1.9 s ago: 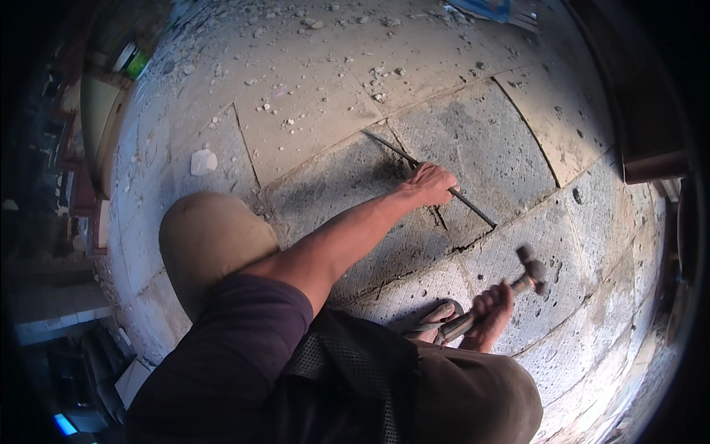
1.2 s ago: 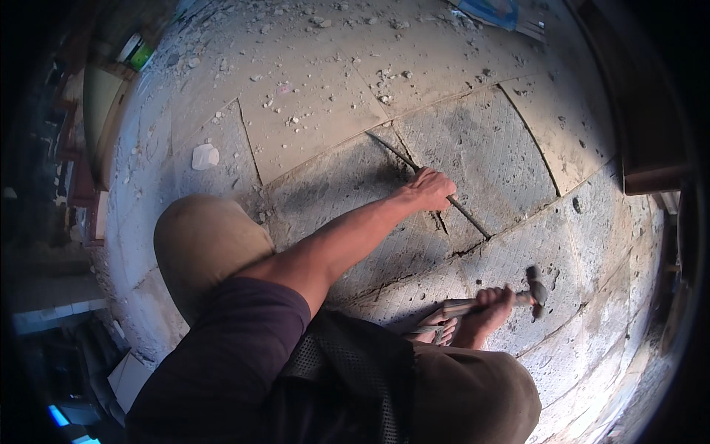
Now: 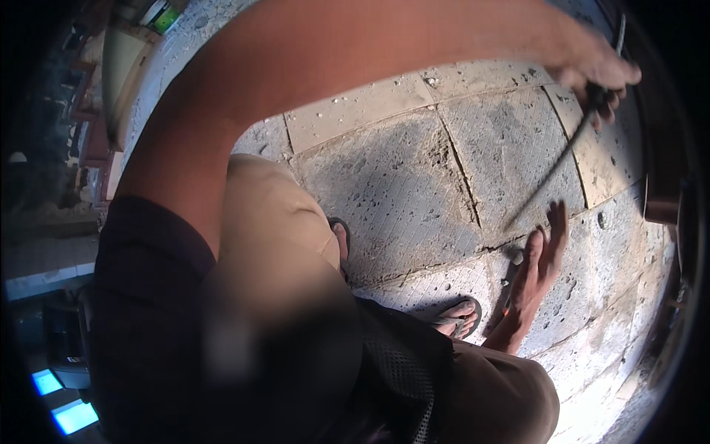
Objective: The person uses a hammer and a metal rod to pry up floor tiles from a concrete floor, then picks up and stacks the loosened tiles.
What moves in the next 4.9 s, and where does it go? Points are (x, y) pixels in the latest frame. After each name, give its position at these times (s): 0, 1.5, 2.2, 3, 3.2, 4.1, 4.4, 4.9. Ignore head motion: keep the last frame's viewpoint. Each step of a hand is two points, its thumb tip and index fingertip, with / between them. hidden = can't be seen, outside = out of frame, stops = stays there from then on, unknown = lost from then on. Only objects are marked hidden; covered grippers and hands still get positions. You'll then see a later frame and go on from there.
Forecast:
metal rod: (579, 127) (480, 232) (494, 227) (495, 226) (497, 223) (481, 211) (486, 213) (484, 195)
beige square floor tile: (349, 108) (349, 108) (349, 108) (323, 30) (301, 3) outside outside hidden
left hand: (625, 63)/(611, 93) (285, 120)/(297, 137) (317, 146)/(317, 115) (258, 77)/(254, 56) (232, 17)/outside (284, 9)/outside outside unknown
right hand: (537, 231)/(561, 210) (466, 264)/(464, 270) (469, 261)/(466, 269) (468, 260)/(465, 267) (468, 259)/(465, 264) (507, 242)/(515, 238) (573, 354)/(626, 295) unknown

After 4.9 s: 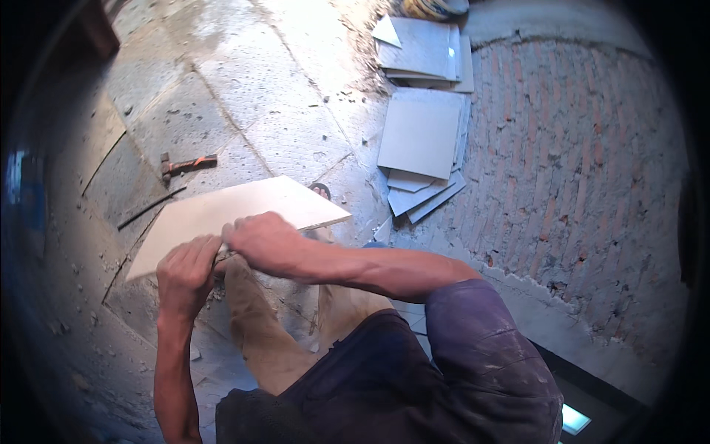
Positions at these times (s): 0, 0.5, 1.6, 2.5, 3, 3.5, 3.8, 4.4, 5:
beige square floor tile: (234, 212) (409, 114) (415, 132) (426, 128) (426, 128) hidden hidden hidden hidden
left hand: (212, 256)/(218, 237) (285, 254)/(276, 238) (265, 284)/(255, 284) (286, 280)/(279, 279) (263, 309)/(259, 308) (234, 356)/(235, 353) (254, 340)/(255, 337) (255, 325)/(255, 320) (252, 347)/(253, 342)
right hand: (243, 243)/(240, 235) (418, 144)/(415, 140) (425, 138)/(431, 140) (390, 159)/(391, 156) (313, 190)/(310, 190) (264, 184)/(269, 182) (210, 194)/(215, 190) (273, 143)/(272, 141) (157, 299)/(156, 294)

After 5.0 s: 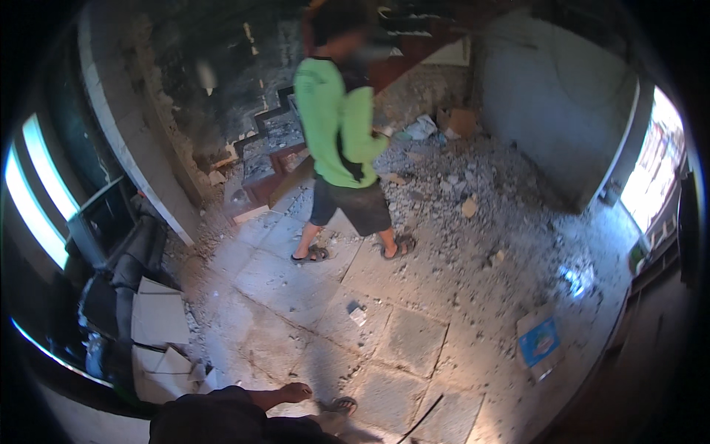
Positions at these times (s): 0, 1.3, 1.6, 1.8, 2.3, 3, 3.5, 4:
left hand: (310, 397)/(309, 394) (344, 396)/(344, 393) (351, 400)/(350, 396) (344, 404)/(343, 400) (331, 405)/(329, 399) (336, 409)/(334, 404) (331, 399)/(330, 397) (370, 363)/(368, 360)
right hand: (393, 421)/(395, 420) outside outside outside outside outside outside outside

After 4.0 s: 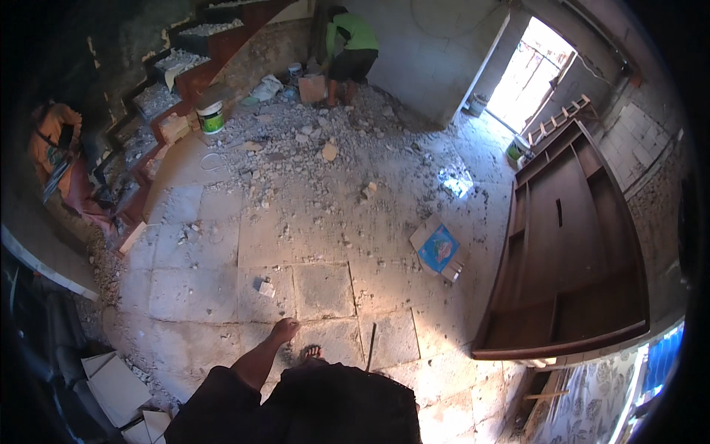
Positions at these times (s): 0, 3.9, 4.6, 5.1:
left hand: (301, 327)/(298, 325) (305, 309)/(300, 309) (311, 317)/(309, 315) (323, 318)/(320, 315)
right hand: (401, 398)/(400, 399) (396, 398)/(393, 399) (392, 403)/(388, 404) (379, 424)/(374, 425)

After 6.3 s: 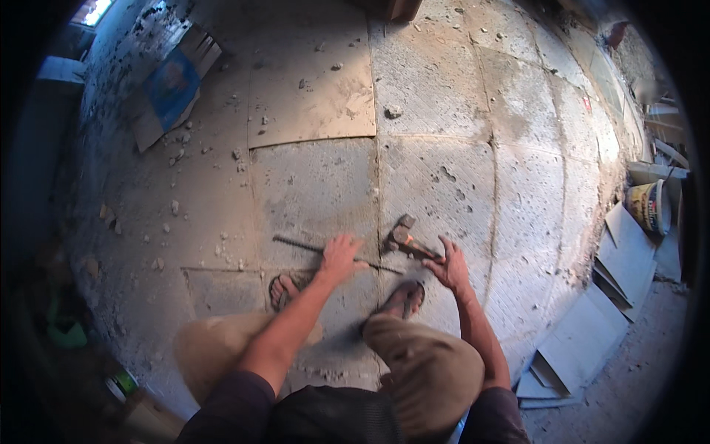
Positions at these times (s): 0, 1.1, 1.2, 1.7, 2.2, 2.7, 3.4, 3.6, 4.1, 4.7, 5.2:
ball-peen hammer: (417, 246) (469, 272) (467, 274) (469, 265) (452, 300) stops
metal rod: (337, 254) (440, 187) (440, 187) (455, 169) (424, 173) (440, 218) (418, 209) (421, 208) (419, 204) (417, 204) (430, 202)
left hand: (364, 262)/(360, 242) (457, 204)/(450, 193) (458, 205)/(451, 194) (477, 147)/(465, 165) (397, 113)/(409, 133) (446, 163)/(426, 142) (447, 229)/(430, 226) (446, 224)/(431, 223) (447, 225)/(429, 224) (447, 223)/(429, 226) (458, 215)/(440, 218)
right hand: (427, 263)/(442, 239) (467, 274)/(461, 276) (466, 275)/(459, 277) (460, 274)/(461, 277) (494, 270)/(499, 263) (446, 245)/(444, 244) (436, 240)/(441, 237) (436, 234)/(441, 232) (437, 235)/(443, 235) (436, 237)/(441, 235) (452, 271)/(468, 266)

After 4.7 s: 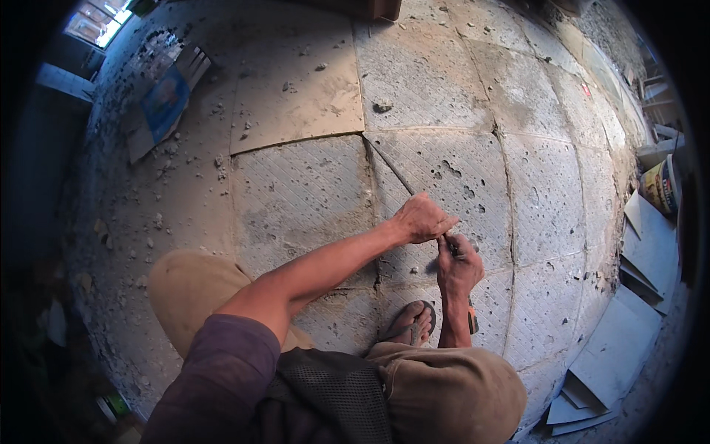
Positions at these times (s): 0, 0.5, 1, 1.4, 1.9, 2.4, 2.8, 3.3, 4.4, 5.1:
ball-peen hammer: (472, 314) (472, 314) (466, 283) (482, 291) (517, 298) (523, 302) (522, 301) (514, 303) (524, 316) (518, 308)
metal rod: (417, 200) (432, 196) (439, 194) (439, 185) stops
left hand: (457, 223)/(435, 230) (468, 210)/(447, 218) (474, 199)/(451, 209) (477, 194)/(454, 206) (480, 193)/(454, 206) (480, 193)/(452, 207) (479, 194)/(453, 207) (479, 196)/(451, 209) (481, 190)/(453, 202) (482, 188)/(456, 202)
right hand: (444, 240)/(450, 238) (468, 285)/(487, 277) (456, 291)/(464, 291) (482, 296)/(470, 300) (522, 306)/(505, 302) (530, 311)/(512, 305) (524, 310)/(506, 303) (516, 306)/(496, 304) (535, 317)/(514, 313) (528, 309)/(507, 305)

